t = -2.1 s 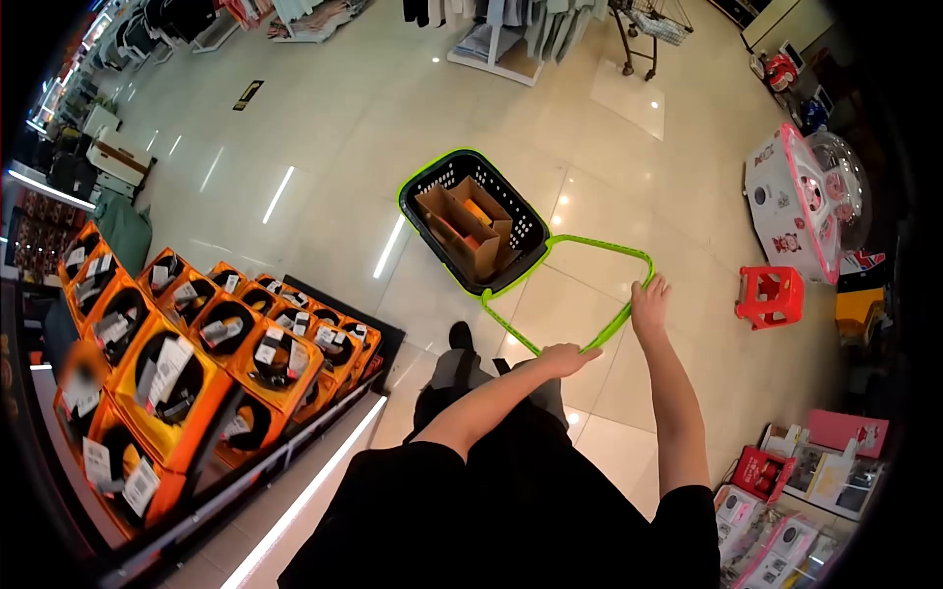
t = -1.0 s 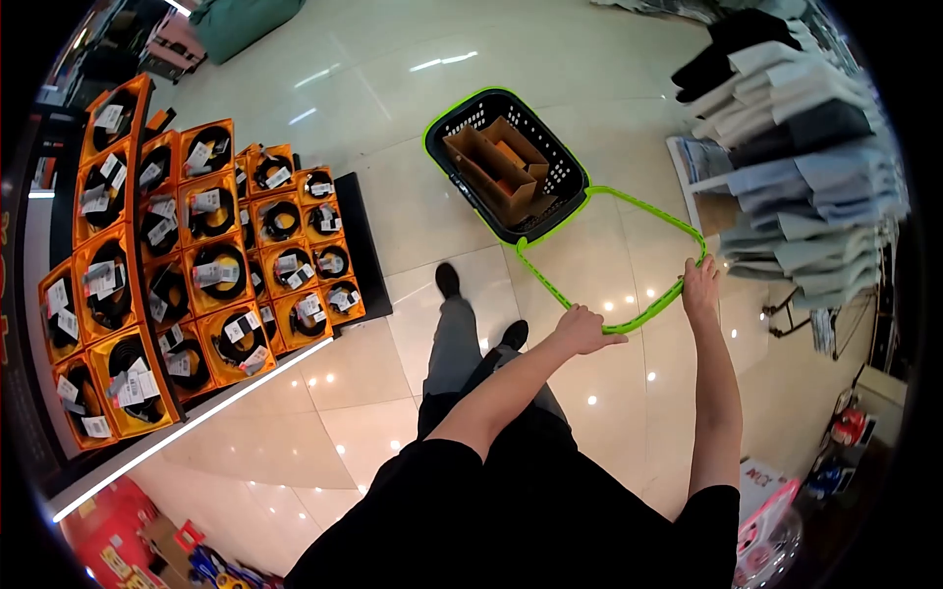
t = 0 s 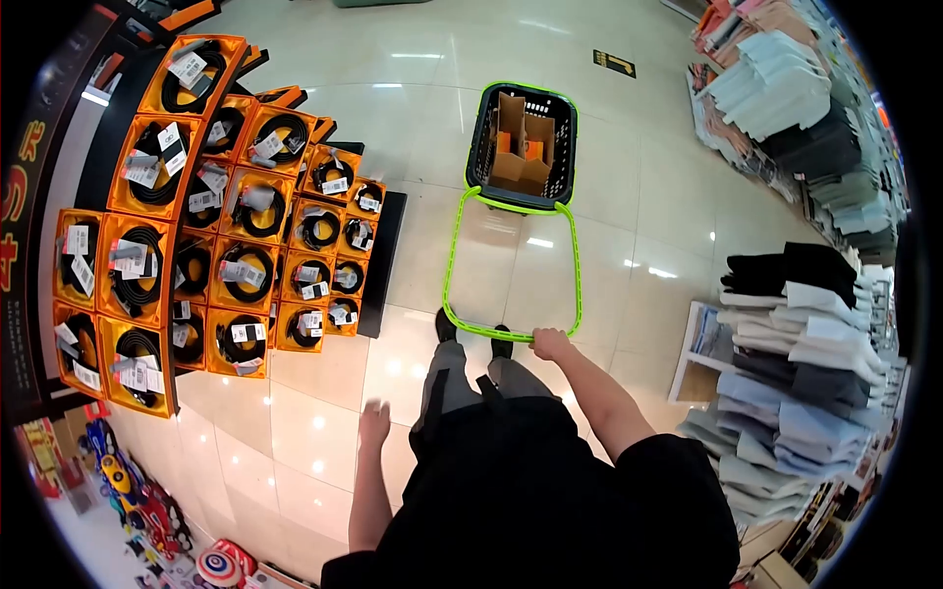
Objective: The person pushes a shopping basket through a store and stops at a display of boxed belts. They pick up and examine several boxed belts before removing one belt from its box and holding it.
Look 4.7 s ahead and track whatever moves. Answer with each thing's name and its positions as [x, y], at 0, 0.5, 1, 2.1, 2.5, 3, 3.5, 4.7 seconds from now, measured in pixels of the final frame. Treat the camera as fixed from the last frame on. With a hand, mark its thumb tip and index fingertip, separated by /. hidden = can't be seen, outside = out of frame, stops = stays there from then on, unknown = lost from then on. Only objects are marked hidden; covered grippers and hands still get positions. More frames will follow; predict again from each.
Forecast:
black shopping basket with green handle: [523, 147] [540, 154] [543, 163] [518, 138] stops
left hand: [387, 403]/[376, 399] [405, 464]/[408, 465] [396, 476]/[400, 478] [185, 401]/[160, 374] [142, 324]/[120, 316] [97, 288]/[69, 288] [94, 277]/[72, 291] [248, 300]/[249, 304]
right hand: [529, 348]/[538, 340] [608, 351]/[608, 343] [583, 371]/[585, 365] [172, 189]/[175, 184] [160, 104]/[160, 110] [78, 188]/[84, 181] [85, 221]/[91, 211] [301, 155]/[306, 162]

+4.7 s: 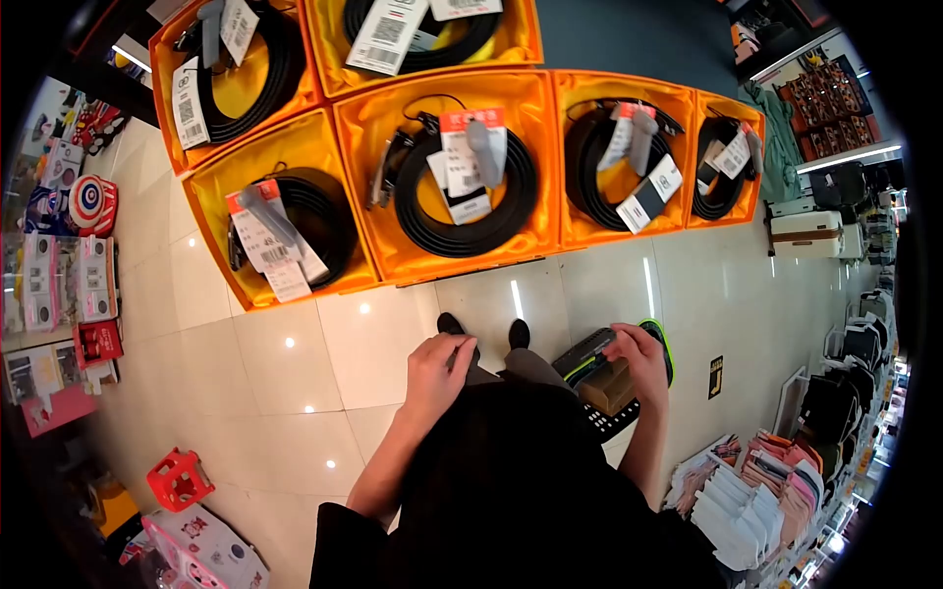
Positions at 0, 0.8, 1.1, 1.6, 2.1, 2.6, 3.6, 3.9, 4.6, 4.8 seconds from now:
orange box with coiled black belt: [726, 161] [726, 161] [726, 161] [726, 161] [726, 161] [726, 161] [755, 161] [709, 284] [627, 345] [614, 350]
left hand: [471, 342]/[466, 344] [509, 389]/[518, 391] [507, 385]/[512, 388] [432, 423]/[436, 427] [434, 401]/[433, 398] [582, 351]/[588, 340] [624, 313]/[651, 277] [676, 368]/[663, 307] [627, 385]/[591, 348] [631, 378]/[651, 349]
right hand: [623, 333]/[613, 327] [631, 377]/[630, 385] [624, 382]/[627, 386] [601, 398]/[608, 399] [609, 378]/[607, 385] [768, 258]/[760, 241] [793, 215]/[792, 213] [760, 313]/[763, 295] [682, 364]/[678, 328] [677, 367]/[674, 330]

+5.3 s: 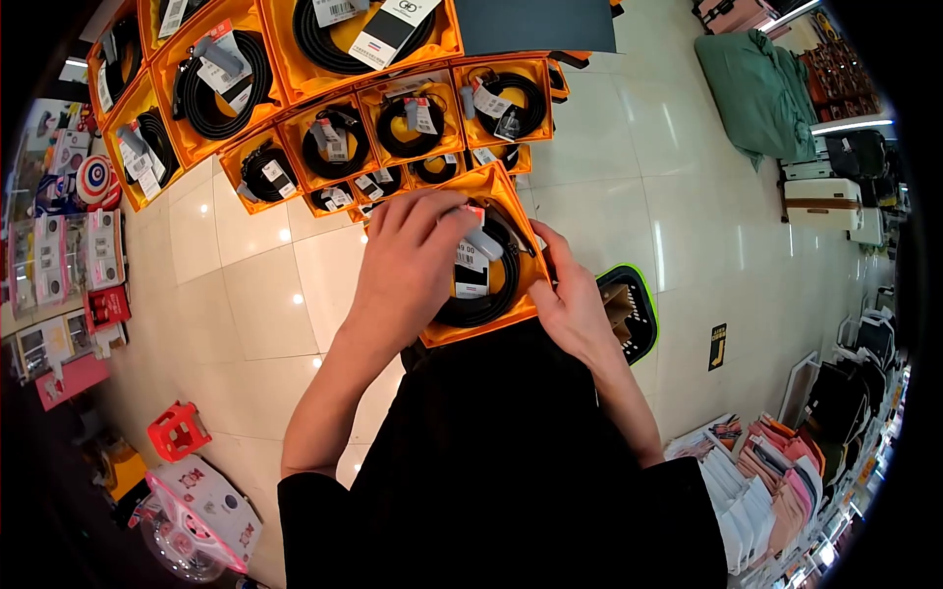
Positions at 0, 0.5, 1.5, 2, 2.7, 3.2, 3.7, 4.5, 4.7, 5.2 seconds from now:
orange box with coiled black belt: [471, 258] [471, 257] outside outside outside stops
small black case: hidden hidden hidden hidden hidden hidden hidden hidden [504, 369] [281, 310]
left hand: [445, 236]/[471, 217] [437, 234]/[472, 208] [506, 59]/[502, 31] [477, 68]/[492, 37] [290, 317]/[286, 305] [297, 341]/[300, 335] [302, 350]/[306, 346] [293, 344]/[297, 340] [301, 328]/[303, 315] [268, 336]/[262, 261]
right hand: [538, 279]/[539, 224] [543, 275]/[541, 217] outside [627, 20]/[630, 13] [455, 347]/[460, 345] [419, 306]/[426, 303] [436, 320]/[443, 317] [490, 447]/[503, 441] [501, 391]/[520, 380] [296, 358]/[311, 298]

